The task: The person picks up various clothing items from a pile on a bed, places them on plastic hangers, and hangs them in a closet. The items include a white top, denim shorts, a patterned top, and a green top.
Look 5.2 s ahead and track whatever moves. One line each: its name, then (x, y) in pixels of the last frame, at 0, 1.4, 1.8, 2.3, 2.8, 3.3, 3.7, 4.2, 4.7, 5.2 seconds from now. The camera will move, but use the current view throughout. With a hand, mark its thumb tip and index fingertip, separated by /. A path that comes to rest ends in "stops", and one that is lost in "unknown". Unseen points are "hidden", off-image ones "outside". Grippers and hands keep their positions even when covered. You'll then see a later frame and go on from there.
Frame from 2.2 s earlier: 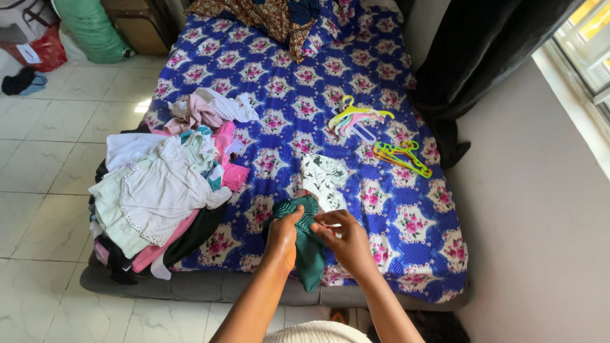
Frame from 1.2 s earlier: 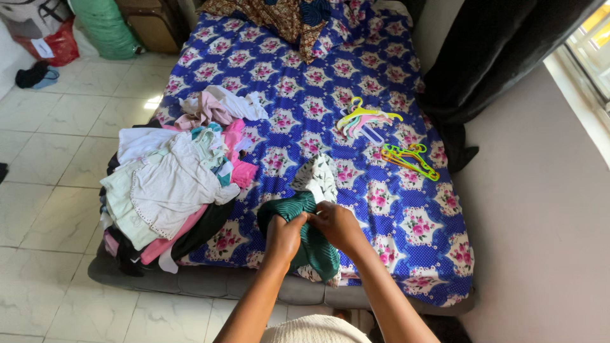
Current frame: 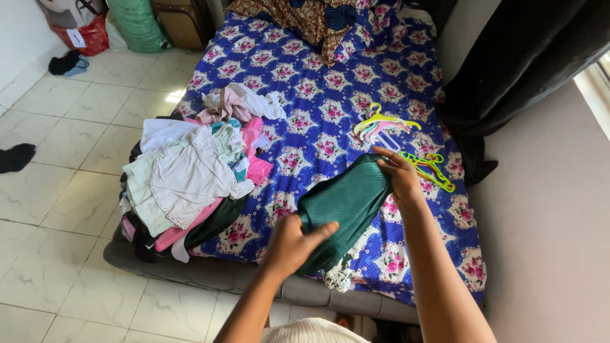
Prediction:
green ribbed top with patterned collar and bow: (341, 210) (309, 189) (293, 194) (319, 217) (326, 222) (349, 217) (348, 205) (349, 187) (364, 199) (363, 197)
red plastic hanger: hidden hidden (242, 162) (297, 179) (333, 168) (362, 165) (379, 153) (397, 136) (433, 133) (439, 136)
left hand: (333, 226)/(322, 233) (290, 177)/(285, 168) (247, 153)/(251, 148) (313, 171)/(308, 180) (320, 176)/(313, 154) (294, 181)/(292, 172) (318, 195)/(312, 190) (289, 194)/(298, 198) (289, 204)/(298, 206) (283, 218)/(278, 215)
right hand: (380, 161)/(375, 150) (333, 214)/(332, 206) (376, 258)/(375, 253) (343, 211)/(347, 195) (350, 182)/(349, 174) (383, 178)/(379, 167) (392, 165)/(392, 157) (404, 151)/(408, 140) (433, 147)/(438, 138) (437, 151)/(442, 146)

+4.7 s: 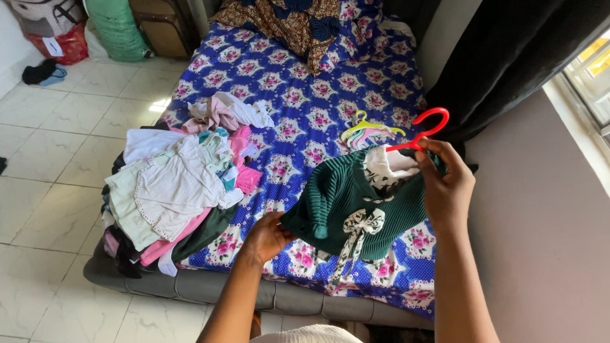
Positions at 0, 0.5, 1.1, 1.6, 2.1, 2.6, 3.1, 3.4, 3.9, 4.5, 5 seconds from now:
green ribbed top with patterned collar and bow: (355, 205) (353, 201) (350, 189) (350, 208) (345, 198) (346, 215) (340, 218) (333, 224) (330, 220) (328, 218) (327, 226)
red plastic hanger: (417, 139) (423, 142) (417, 150) (414, 153) (398, 157) (368, 168) (366, 170) (351, 176) (328, 170) (316, 168) (320, 168)
left hand: (281, 212)/(290, 214) (275, 227)/(270, 224) (283, 190)/(282, 177) (269, 198)/(269, 191) (276, 200)/(278, 195) (304, 189)/(301, 174) (312, 182)/(311, 174) (335, 190)/(333, 175) (306, 182)/(314, 170) (301, 179)/(298, 176) (306, 182)/(307, 171)
right hand: (418, 152)/(422, 145) (422, 156)/(426, 151) (416, 164)/(422, 158) (414, 169)/(420, 163) (402, 172)/(408, 163) (379, 180)/(381, 170) (375, 184)/(377, 173) (360, 187)/(362, 176) (385, 178)/(388, 171) (370, 187)/(371, 169) (351, 190)/(352, 171)

